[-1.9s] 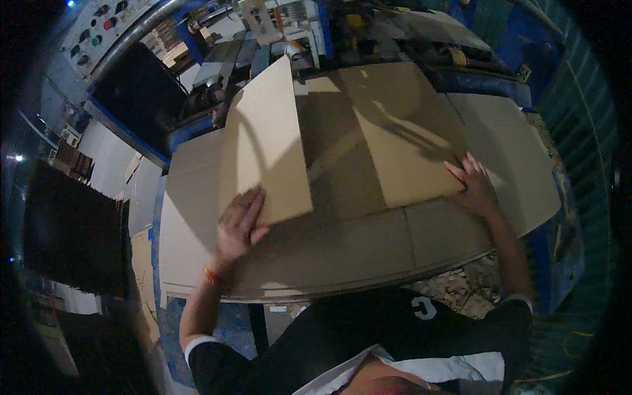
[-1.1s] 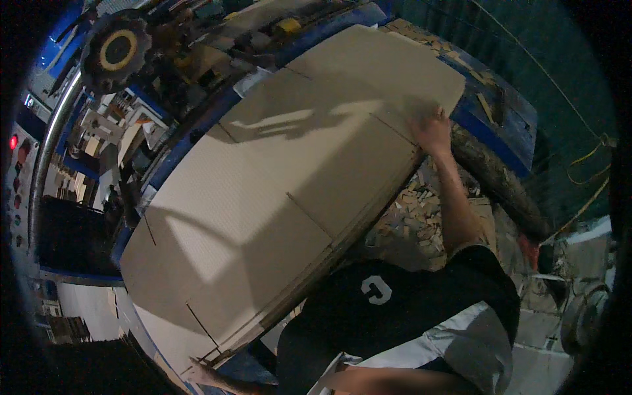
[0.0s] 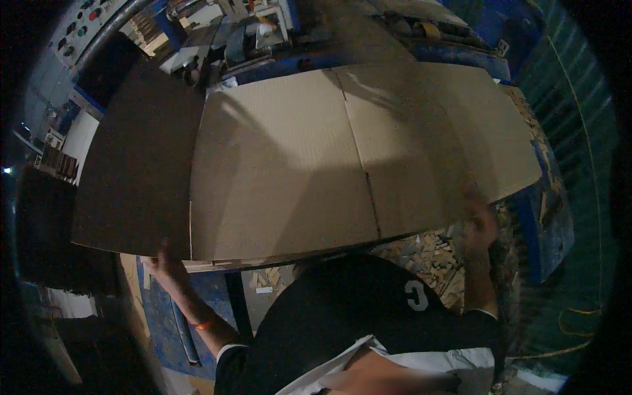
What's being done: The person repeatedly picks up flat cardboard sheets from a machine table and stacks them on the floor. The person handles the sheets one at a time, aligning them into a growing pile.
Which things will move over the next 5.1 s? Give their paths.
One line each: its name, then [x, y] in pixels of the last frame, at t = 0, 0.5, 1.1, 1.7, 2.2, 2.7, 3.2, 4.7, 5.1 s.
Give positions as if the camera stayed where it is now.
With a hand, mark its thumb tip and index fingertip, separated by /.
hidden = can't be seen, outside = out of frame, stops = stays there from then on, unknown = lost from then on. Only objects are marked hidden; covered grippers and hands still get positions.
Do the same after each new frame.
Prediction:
slotted brown cardboard sheet: [321, 163] [325, 155] [309, 71] hidden hidden hidden hidden hidden hidden
slotted brown cardboard sheet: hidden hidden [334, 156] [334, 156] [333, 132] [332, 162] [319, 129] hidden hidden
slotted brown cardboard sheet: hidden hidden hidden hidden hidden hidden [333, 211] [342, 156] [329, 171]
left hand: [169, 244]/[163, 235] [233, 237]/[242, 212] [228, 126]/[212, 98] [159, 249]/[144, 251] [131, 229]/[129, 219] [239, 246]/[248, 223] [224, 202]/[234, 180] [152, 238]/[138, 241] [154, 240]/[149, 234]
right hand: [472, 211]/[471, 195] [419, 216]/[409, 205] [384, 106]/[390, 82] [482, 165]/[497, 156] [535, 139]/[539, 130] [434, 226]/[424, 221] [420, 185]/[413, 161] [517, 159]/[526, 161] [498, 199]/[499, 186]

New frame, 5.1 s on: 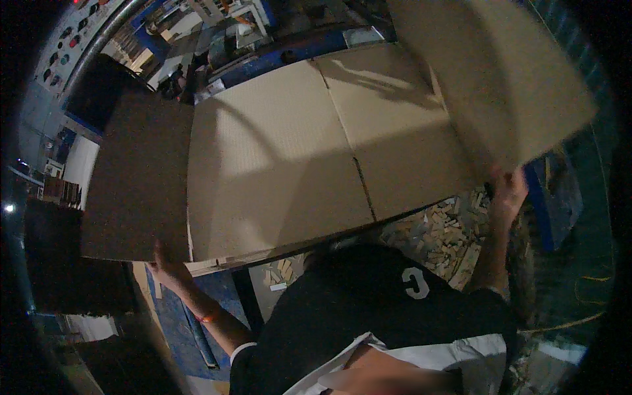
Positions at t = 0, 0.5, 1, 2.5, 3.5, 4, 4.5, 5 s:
slotted brown cardboard sheet: [321, 158] [315, 148] [288, 76] hidden hidden hidden hidden hidden
slotted brown cardboard sheet: hidden hidden [321, 155] [309, 145] [288, 88] [282, 34] hidden hidden
slotted brown cardboard sheet: hidden hidden hidden hidden [334, 145] [334, 145] [334, 145] [330, 131]
left hand: [160, 249]/[156, 243] [236, 243]/[242, 217] [221, 138]/[209, 114] [131, 243]/[132, 234] [218, 144]/[215, 118] [169, 196]/[149, 185] [145, 248]/[136, 248] [145, 265]/[139, 259]
right hand: [497, 168]/[497, 154] [429, 189]/[416, 179] [375, 97]/[369, 78] [535, 122]/[541, 110] [377, 111]/[372, 86] [453, 108]/[469, 90] [492, 124]/[502, 119] [532, 84]/[530, 75]

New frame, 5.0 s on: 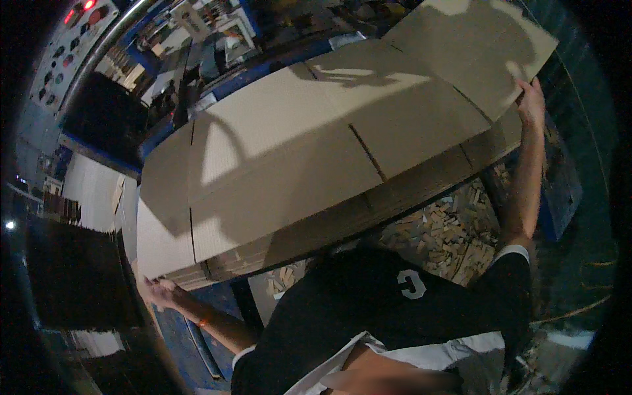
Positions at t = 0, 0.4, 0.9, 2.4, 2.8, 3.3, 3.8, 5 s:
slotted brown cardboard sheet: [321, 138] [315, 158] [308, 140] hidden hidden hidden hidden hidden
slotted brown cardboard sheet: hidden hidden [328, 216] [321, 148] [301, 147] [307, 176] [295, 131] hidden
slotted brown cardboard sheet: hidden hidden hidden hidden hidden hidden [320, 204] [315, 138]
left hand: [148, 278]/[141, 273] [201, 259]/[191, 245] [239, 229]/[242, 203] [132, 243]/[114, 241] [139, 240]/[136, 233] [244, 263]/[250, 241] [237, 215]/[236, 188] [155, 261]/[147, 264]
right hand: [520, 75]/[518, 67] [439, 184]/[430, 172] [416, 176]/[402, 145] [476, 136]/[495, 134] [503, 103]/[502, 102] [426, 224]/[414, 214] [419, 155]/[411, 127] [506, 119]/[511, 115]

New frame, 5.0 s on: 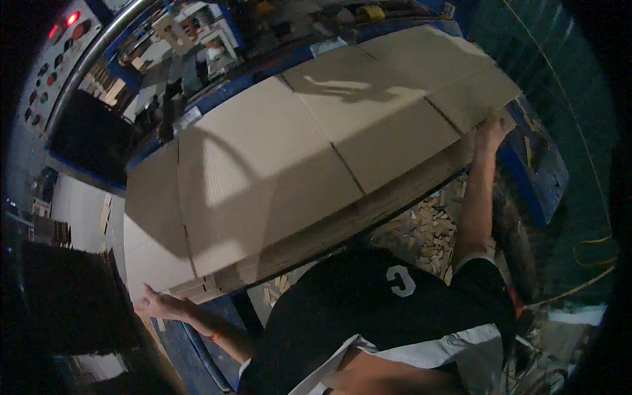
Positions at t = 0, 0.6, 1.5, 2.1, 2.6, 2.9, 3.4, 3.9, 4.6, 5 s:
slotted brown cardboard sheet: [306, 148] [303, 175] [270, 111] [253, 46] hidden hidden hidden hidden hidden hidden
slotted brown cardboard sheet: hidden hidden [307, 184] [307, 184] [316, 152] [296, 138] [302, 175] [284, 156] [249, 63] hidden
left hand: [152, 282]/[145, 285] [227, 274]/[222, 255] [200, 196]/[191, 171] [154, 266]/[132, 279] [143, 283]/[128, 289] [107, 273]/[97, 287] [207, 286]/[196, 271] [228, 248]/[229, 224] [183, 201]/[154, 188] [167, 286]/[154, 296]
right hand: [489, 113]/[494, 109] [434, 199]/[420, 190] [362, 136]/[350, 114] [459, 126]/[475, 115] [457, 126]/[474, 120] [485, 106]/[490, 102] [439, 192]/[432, 183] [397, 183]/[382, 159] [383, 99]/[386, 74] [460, 136]/[475, 126]

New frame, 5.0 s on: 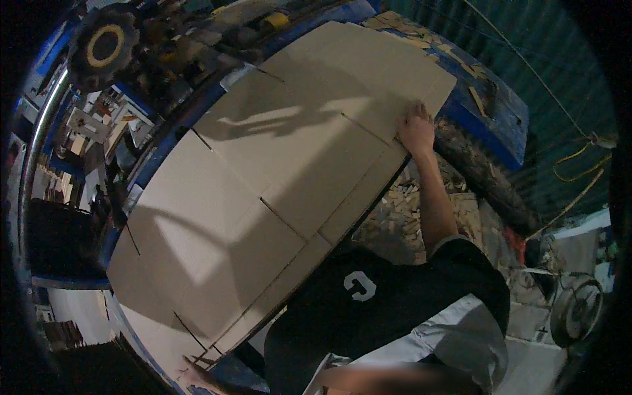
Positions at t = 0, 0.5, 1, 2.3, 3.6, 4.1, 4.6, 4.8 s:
slotted brown cardboard sheet: [257, 188] [245, 201] [251, 215] [161, 108] hidden hidden hidden hidden
slotted brown cardboard sheet: hidden hidden hidden [265, 196] [249, 213] [234, 192] [194, 145] [182, 134]
left hand: [180, 356]/[173, 368] [167, 363]/[161, 354] [229, 324]/[224, 304] [194, 360]/[182, 364] [215, 339]/[199, 326] [211, 300]/[200, 278] [163, 219]/[145, 204] [151, 223]/[130, 213]
right hand: [399, 117]/[412, 100] [422, 75]/[424, 64] [372, 203]/[353, 206] [430, 129]/[437, 127] [390, 192]/[382, 190] [350, 165]/[327, 149] [276, 115]/[266, 99] [262, 115]/[251, 100]

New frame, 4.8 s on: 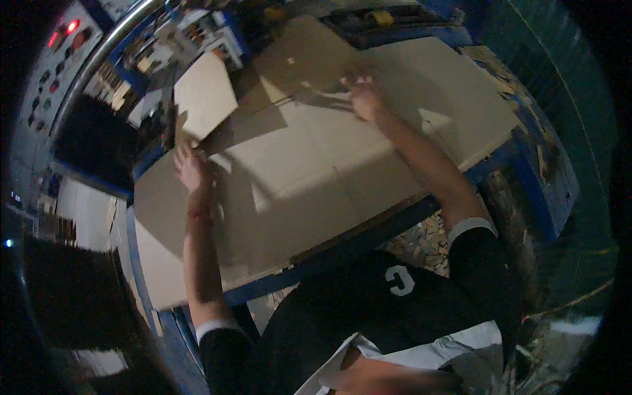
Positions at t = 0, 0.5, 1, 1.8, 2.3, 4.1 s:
slotted brown cardboard sheet: [311, 168] [311, 168] [301, 162] [309, 175] [277, 126] hidden
slotted brown cardboard sheet: hidden hidden hidden hidden [303, 194] [290, 186]
left hand: [202, 157]/[185, 139] [163, 280]/[165, 286] [117, 293]/[108, 298] [246, 266]/[247, 240] [219, 208]/[203, 179] [174, 294]/[165, 287]
right hand: [348, 98]/[342, 80] [458, 135]/[481, 132] [494, 117]/[502, 111] [415, 214]/[402, 207] [381, 148]/[369, 116] [474, 181]/[478, 165]

